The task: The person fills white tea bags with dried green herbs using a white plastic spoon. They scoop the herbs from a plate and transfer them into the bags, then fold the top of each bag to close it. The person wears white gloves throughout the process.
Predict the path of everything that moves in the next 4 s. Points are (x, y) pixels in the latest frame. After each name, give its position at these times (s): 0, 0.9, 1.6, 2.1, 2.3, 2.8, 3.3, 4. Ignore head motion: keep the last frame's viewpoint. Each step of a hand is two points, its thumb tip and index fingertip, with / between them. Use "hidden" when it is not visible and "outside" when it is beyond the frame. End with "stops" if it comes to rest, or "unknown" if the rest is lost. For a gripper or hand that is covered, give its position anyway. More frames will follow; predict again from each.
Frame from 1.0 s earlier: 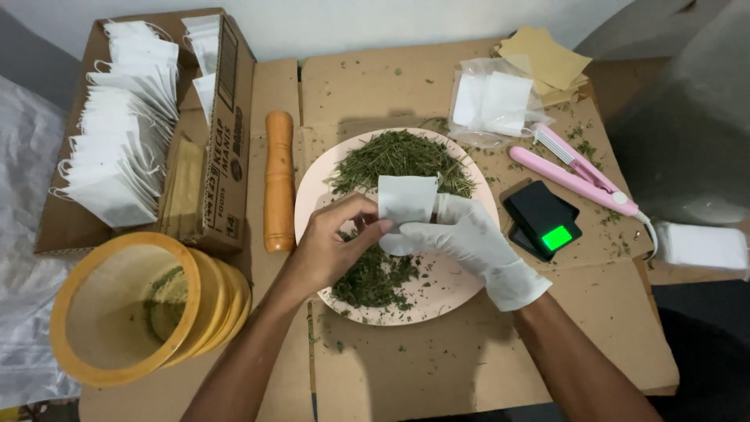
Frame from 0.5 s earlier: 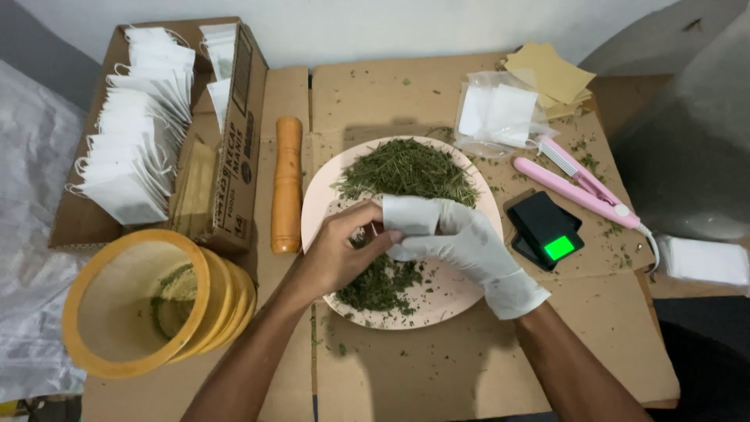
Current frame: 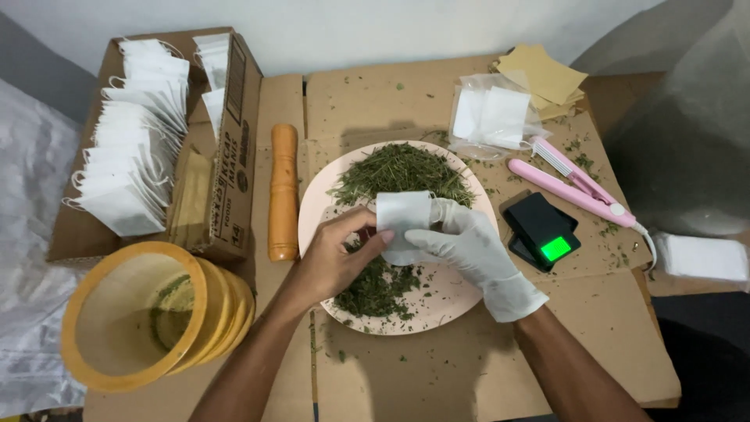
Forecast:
white tea bag: (403, 223) (396, 238) (391, 243) (390, 243) (393, 239) (555, 206) (558, 207) (554, 199)
left hand: (394, 238)/(393, 239) (387, 237)/(385, 240) (393, 244)/(395, 238) (391, 245)/(392, 240) (391, 237)/(391, 229) (378, 225)/(383, 214) (396, 231)/(403, 209) (413, 220)/(415, 196)
right hand: (389, 240)/(397, 217) (399, 238)/(400, 221) (400, 243)/(406, 231) (399, 240)/(406, 231) (403, 236)/(410, 227) (581, 199)/(590, 185) (608, 203)/(620, 207) (581, 192)/(583, 199)

